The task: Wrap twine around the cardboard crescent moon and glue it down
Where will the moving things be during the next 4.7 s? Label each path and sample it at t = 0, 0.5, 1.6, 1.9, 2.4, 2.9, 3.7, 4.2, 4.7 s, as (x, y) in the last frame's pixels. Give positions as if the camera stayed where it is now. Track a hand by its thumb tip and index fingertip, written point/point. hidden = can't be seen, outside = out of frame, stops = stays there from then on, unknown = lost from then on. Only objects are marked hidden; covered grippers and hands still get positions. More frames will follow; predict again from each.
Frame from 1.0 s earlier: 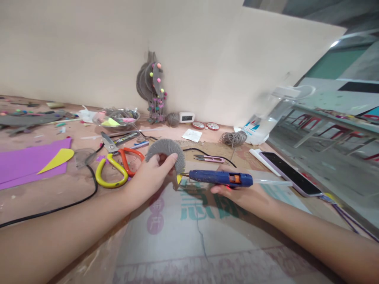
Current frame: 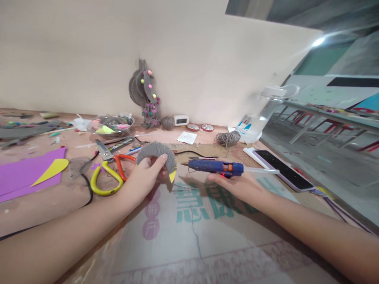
blue hot glue gun: (216, 167) (207, 128) (200, 129) stops
small pink thread snips: (204, 158) (204, 158) (203, 158) (186, 151) stops
right hand: (207, 172)/(206, 168) (204, 133)/(206, 135) (207, 160)/(204, 156) (192, 148)/(190, 146) (177, 200)/(176, 205) (195, 163)/(195, 161) (177, 183)/(182, 181) (172, 201)/(168, 201) (188, 170)/(189, 172)

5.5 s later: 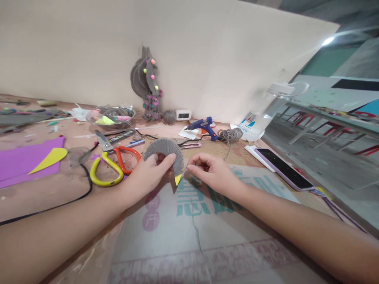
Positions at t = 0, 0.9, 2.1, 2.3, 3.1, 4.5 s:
left hand: (175, 154)/(171, 168) (183, 159)/(174, 175) (180, 155)/(171, 170) (179, 153)/(171, 167) (178, 151)/(171, 166) (180, 154)/(171, 168)
right hand: (188, 166)/(188, 168) (189, 162)/(190, 170) (194, 166)/(190, 166) (202, 158)/(205, 164) (198, 165)/(192, 162) (187, 170)/(185, 171)

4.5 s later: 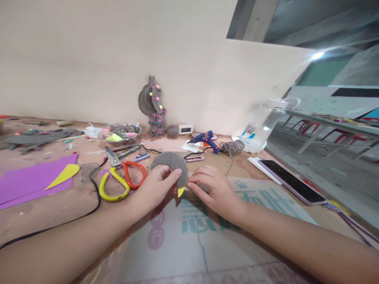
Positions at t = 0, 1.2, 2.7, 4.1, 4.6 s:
twine-wrapped cardboard crescent moon: (174, 161) (175, 160) (185, 166) (179, 161) (177, 159)
left hand: (183, 169)/(175, 183) (183, 168)/(175, 182) (187, 177)/(182, 190) (183, 171)/(179, 183) (181, 169)/(177, 180)
right hand: (190, 184)/(189, 186) (191, 184)/(190, 187) (194, 175)/(194, 182) (197, 175)/(193, 184) (193, 179)/(192, 182)

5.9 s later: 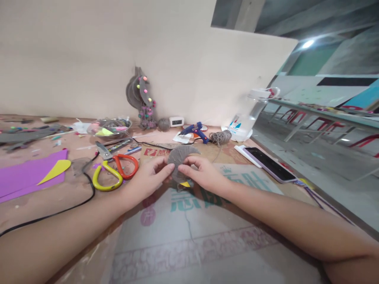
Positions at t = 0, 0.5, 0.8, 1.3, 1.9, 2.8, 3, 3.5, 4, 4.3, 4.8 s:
twine-wrapped cardboard crescent moon: (177, 158) (152, 142) (144, 132) (148, 125) (160, 148) stops
loose bundle of gray twine: (220, 137) (220, 137) (220, 137) (220, 137) (220, 137) (220, 137) (220, 137) (220, 139) (216, 141) (216, 144) (220, 133)
left hand: (175, 165)/(174, 171) (156, 147)/(157, 153) (144, 136)/(152, 140) (143, 121)/(148, 128) (165, 153)/(160, 159) (166, 153)/(162, 159) (166, 153)/(162, 159) (166, 154)/(162, 159) (167, 154)/(162, 159) (165, 153)/(161, 160) (163, 153)/(158, 160)
right hand: (179, 165)/(182, 172) (196, 169)/(195, 170) (201, 154)/(193, 154) (228, 160)/(211, 151) (201, 141)/(199, 141) (221, 157)/(229, 158) (225, 157)/(229, 160) (244, 114)/(245, 121) (246, 122)/(237, 122) (226, 145)/(214, 137) (230, 134)/(225, 122)

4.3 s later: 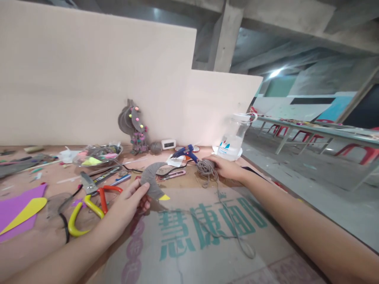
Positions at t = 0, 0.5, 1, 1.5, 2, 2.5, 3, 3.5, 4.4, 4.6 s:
twine-wrapped cardboard crescent moon: (150, 179) (148, 179) (145, 179) (147, 180) (146, 179) (143, 179) stops
blue hot glue gun: (185, 152) (185, 152) (182, 152) (184, 144) (194, 176) (190, 195) stops
loose bundle of gray twine: (206, 167) (209, 156) (201, 158) stops
left hand: (153, 185)/(149, 192) (150, 185)/(145, 193) (151, 183)/(147, 189) (151, 184)/(148, 188) (151, 185)/(148, 190) (150, 186)/(148, 184) stops
right hand: (217, 168)/(204, 160) (219, 157)/(213, 144) (187, 162)/(187, 156) (182, 153)/(184, 155) (186, 185)/(187, 187) (184, 204)/(191, 201) (184, 202)/(191, 199) stops

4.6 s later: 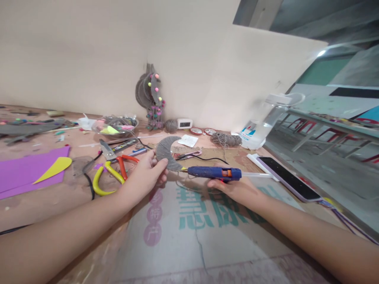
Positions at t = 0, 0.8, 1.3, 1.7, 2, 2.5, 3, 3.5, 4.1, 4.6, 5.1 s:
twine-wrapped cardboard crescent moon: (163, 152) (165, 151) (165, 152) (168, 153) (167, 154) (164, 153) (173, 165) (173, 167) (174, 164) (174, 164) (170, 157)
blue hot glue gun: (214, 173) (216, 129) (199, 133) stops
left hand: (172, 159)/(168, 158) (173, 159)/(168, 159) (173, 159)/(168, 161) (174, 160)/(171, 162) (173, 161)/(171, 161) (171, 160)/(170, 157) (175, 167)/(180, 166) (185, 187)/(181, 170) (186, 186)/(180, 171) (186, 186)/(181, 172) (183, 174)/(176, 161)
right hand: (206, 182)/(210, 178) (212, 133)/(212, 139) (201, 138)/(203, 135) (196, 150)/(190, 155) (204, 146)/(203, 152) (186, 196)/(192, 181) (193, 180)/(188, 179) (200, 171)/(192, 169) (203, 167)/(197, 164) stops

